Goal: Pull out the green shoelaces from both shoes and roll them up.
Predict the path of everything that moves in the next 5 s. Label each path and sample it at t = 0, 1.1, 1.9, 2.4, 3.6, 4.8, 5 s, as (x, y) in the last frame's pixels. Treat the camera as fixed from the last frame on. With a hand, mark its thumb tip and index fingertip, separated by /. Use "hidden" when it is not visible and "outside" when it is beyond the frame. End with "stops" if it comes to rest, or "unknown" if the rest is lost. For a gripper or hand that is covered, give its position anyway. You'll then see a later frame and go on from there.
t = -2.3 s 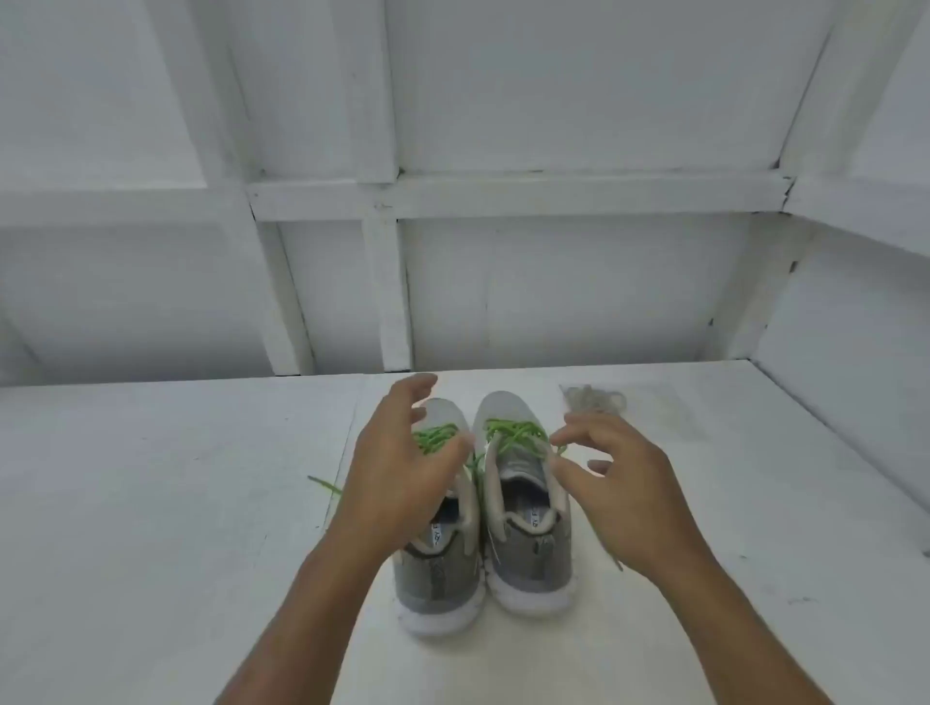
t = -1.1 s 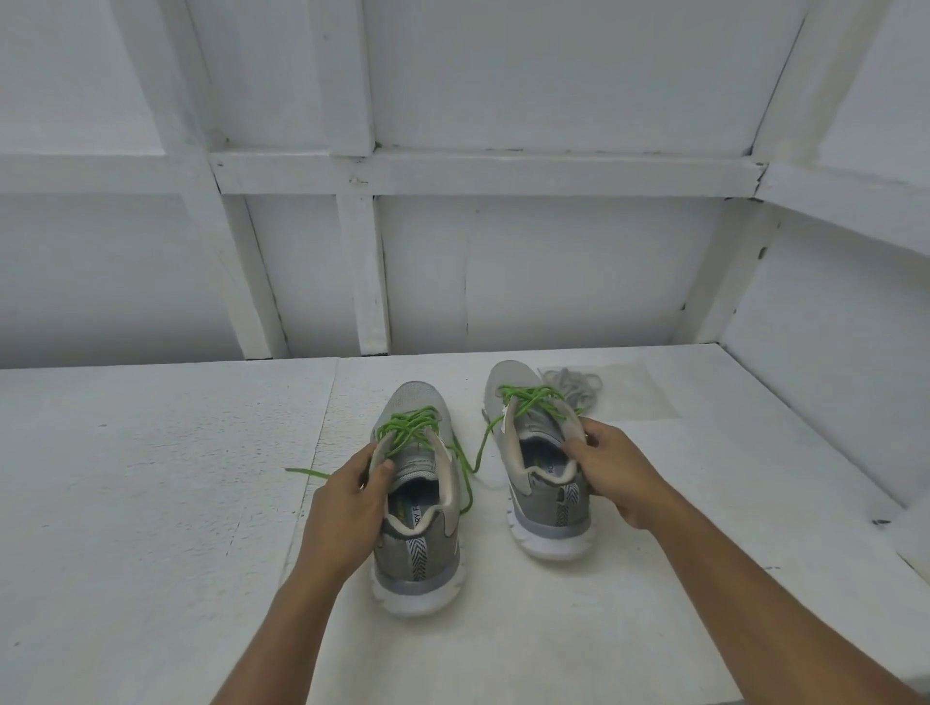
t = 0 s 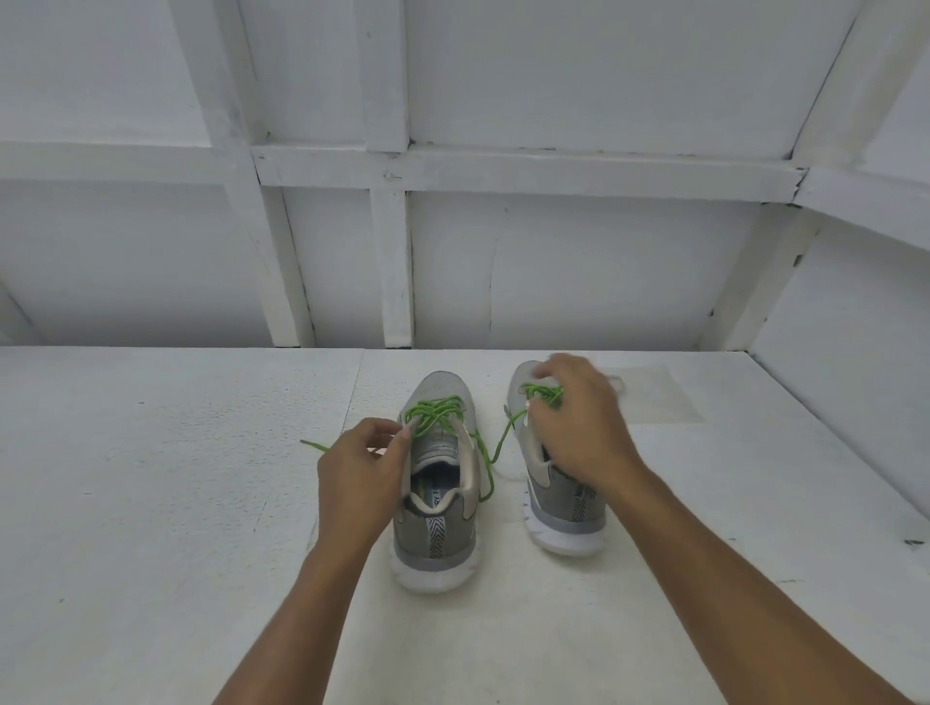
green shoelace: (433, 413) (430, 413) (428, 413) (420, 417) (453, 407) (465, 415) (469, 411)
left hand: (409, 421)/(404, 430) (392, 422)/(399, 431) (393, 423)/(400, 429) (394, 423)/(403, 432) (439, 423)/(455, 415) (451, 438)/(459, 434) (454, 421)/(453, 425)
right hand: (537, 395)/(532, 370) (463, 384)/(455, 364) (437, 413)/(427, 389) (427, 420)/(429, 421) (463, 432)/(481, 459) (481, 427)/(484, 446) (481, 428)/(482, 447)

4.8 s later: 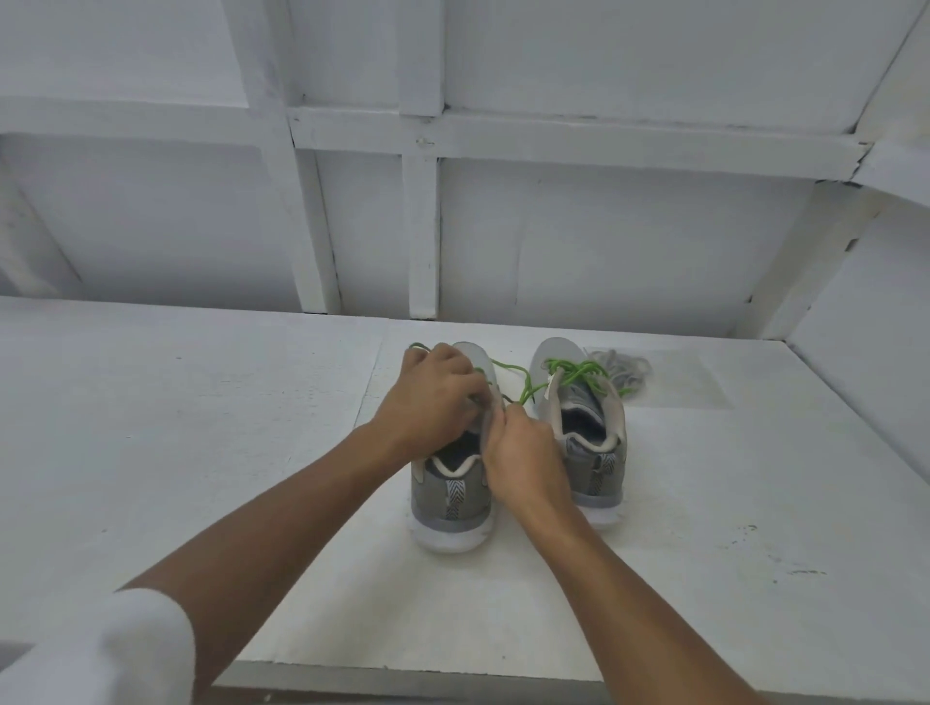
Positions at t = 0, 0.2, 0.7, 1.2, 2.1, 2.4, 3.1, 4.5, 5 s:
green shoelace: (485, 384) (489, 380) (444, 376) (478, 385) (454, 381) (453, 380) (459, 377) (448, 382) (462, 376)
left hand: (470, 406)/(478, 403) (474, 389)/(473, 393) (348, 314)/(355, 313) (474, 402)/(480, 384) (409, 384)/(404, 372) (437, 385)/(431, 386) (419, 385)/(425, 384) stops
right hand: (501, 396)/(503, 416) (501, 397)/(501, 417) (501, 398)/(499, 417) (500, 399)/(500, 416) (491, 394)/(496, 420) (476, 375)/(480, 371) (512, 347)/(507, 344) (463, 364)/(461, 360) (510, 332)/(505, 317)

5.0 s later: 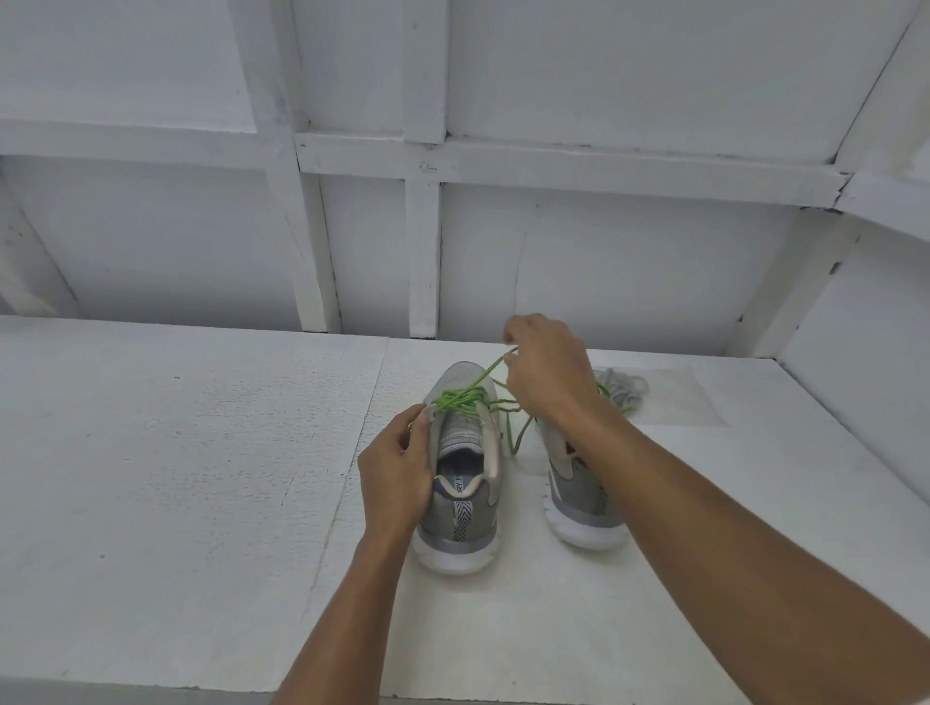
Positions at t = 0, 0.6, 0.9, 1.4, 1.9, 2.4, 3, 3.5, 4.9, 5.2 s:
green shoelace: (466, 395) (462, 396) (470, 391) (482, 389) (467, 397) (467, 396) (461, 395) (465, 397) (463, 395) (486, 401)
left hand: (425, 407)/(428, 402) (423, 407)/(427, 402) (422, 409)/(426, 403) (421, 409)/(425, 402) (422, 407)/(428, 403) (457, 403)/(467, 384) (422, 371)/(420, 353) (448, 363)/(447, 363) (441, 360)/(447, 350) (496, 408)/(499, 402)
right hand: (514, 353)/(509, 338) (517, 372)/(498, 366) (547, 335)/(534, 328) (581, 298)/(565, 292) (539, 387)/(528, 389) (484, 398)/(490, 422) (509, 411)/(498, 435) stops

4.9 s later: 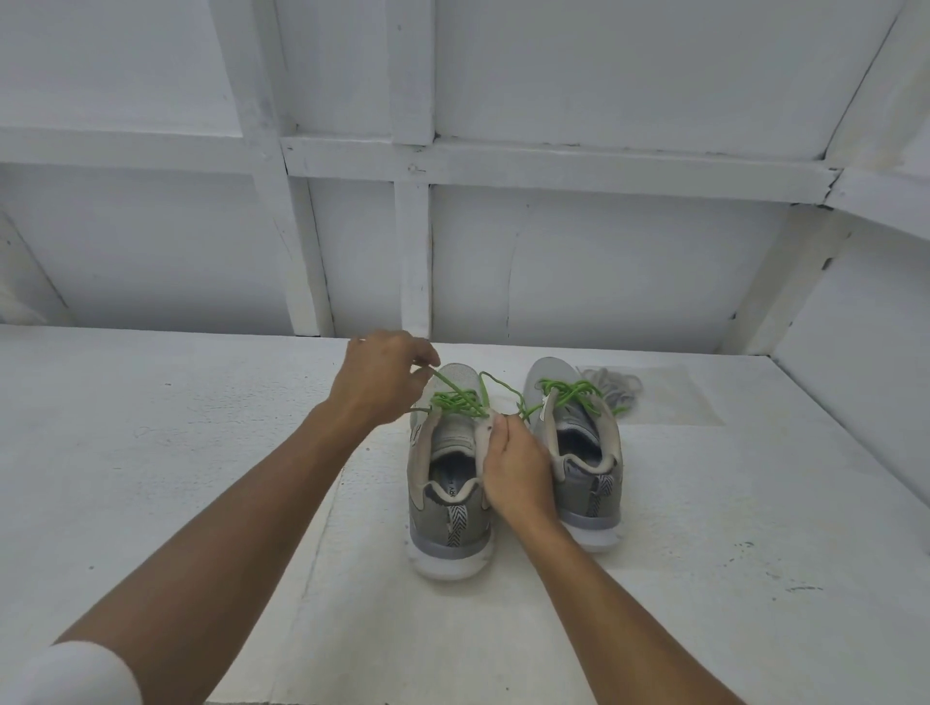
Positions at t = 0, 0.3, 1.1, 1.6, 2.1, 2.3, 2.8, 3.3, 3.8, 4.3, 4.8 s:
green shoelace: (455, 398) (478, 403) (443, 402) (445, 403) (453, 402) (453, 402) (439, 408) (433, 409) (439, 406) (458, 398) (432, 410)
left hand: (432, 363)/(438, 353) (487, 411)/(491, 404) (394, 352)/(401, 350) (403, 385)/(406, 387) (430, 402)/(437, 406) (414, 403)/(427, 406) (412, 406)/(428, 413) (412, 405)/(429, 416) (411, 407)/(427, 411) (413, 406)/(428, 413) (412, 407)/(431, 417)
right hand: (501, 415)/(491, 439) (501, 417)/(492, 438) (502, 415)/(491, 436) (502, 415)/(492, 435) (501, 411)/(493, 433) (493, 406)/(492, 425) (441, 408)/(434, 402) (450, 403)/(442, 400) (444, 407)/(435, 393) (491, 358)/(484, 351) (447, 409)/(436, 406)

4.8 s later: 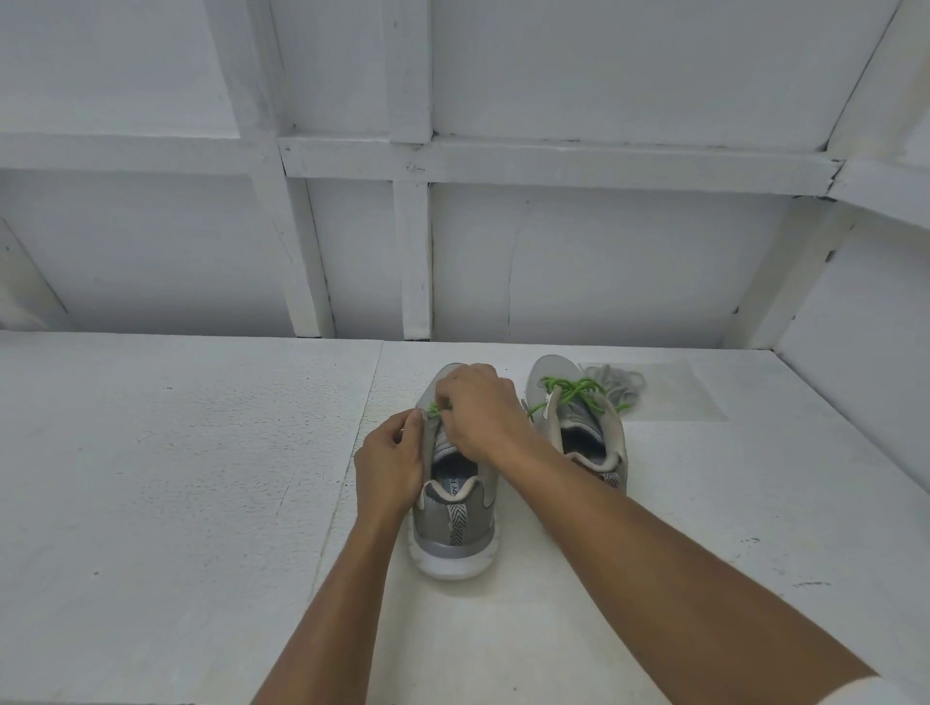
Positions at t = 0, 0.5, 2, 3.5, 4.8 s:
green shoelace: (434, 410) (450, 401) (461, 398) stops
left hand: (415, 408)/(434, 417) (413, 407)/(426, 407) (413, 408)/(432, 414) (447, 400)/(457, 383) (432, 364)/(432, 363)
right hand: (449, 409)/(438, 406) (479, 382)/(462, 352) (513, 353)/(494, 351) (495, 400)/(490, 424) (505, 404)/(495, 426)

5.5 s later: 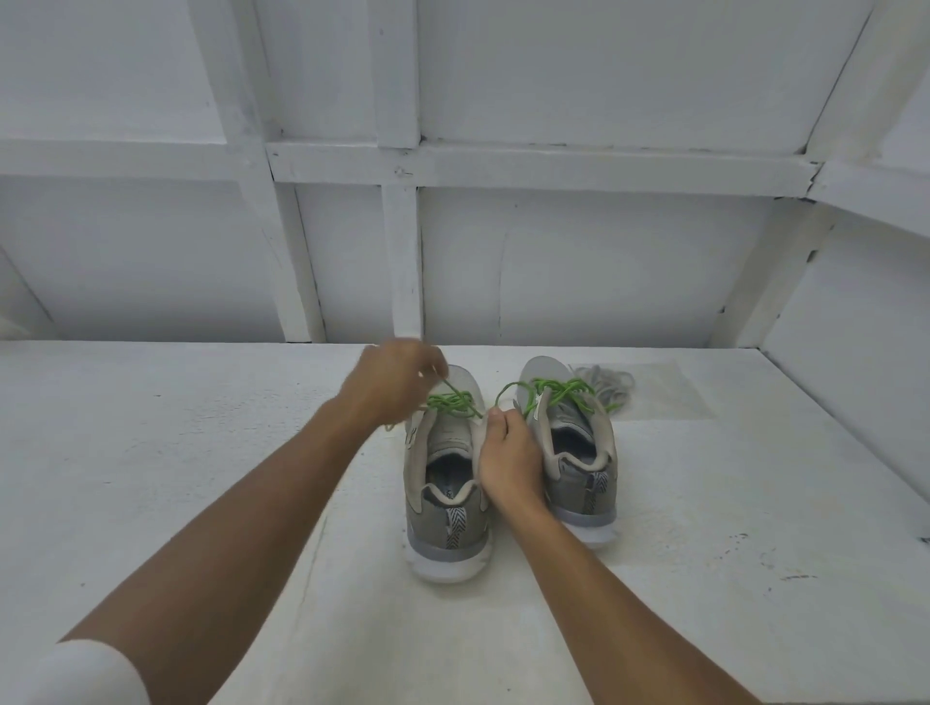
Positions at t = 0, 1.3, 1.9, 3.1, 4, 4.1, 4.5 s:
green shoelace: (450, 401) (442, 401) (463, 406) (445, 403) (441, 401) (429, 405) (447, 400)
left hand: (436, 366)/(444, 370) (397, 341)/(397, 322) (455, 390)/(460, 391) (417, 401)/(426, 404) (397, 411)/(415, 408) stops
right hand: (499, 406)/(485, 426) (498, 407)/(487, 429) (498, 406)/(487, 429) (470, 405)/(477, 389) (479, 380)/(469, 356) (452, 400)/(437, 371) (497, 349)/(484, 342)

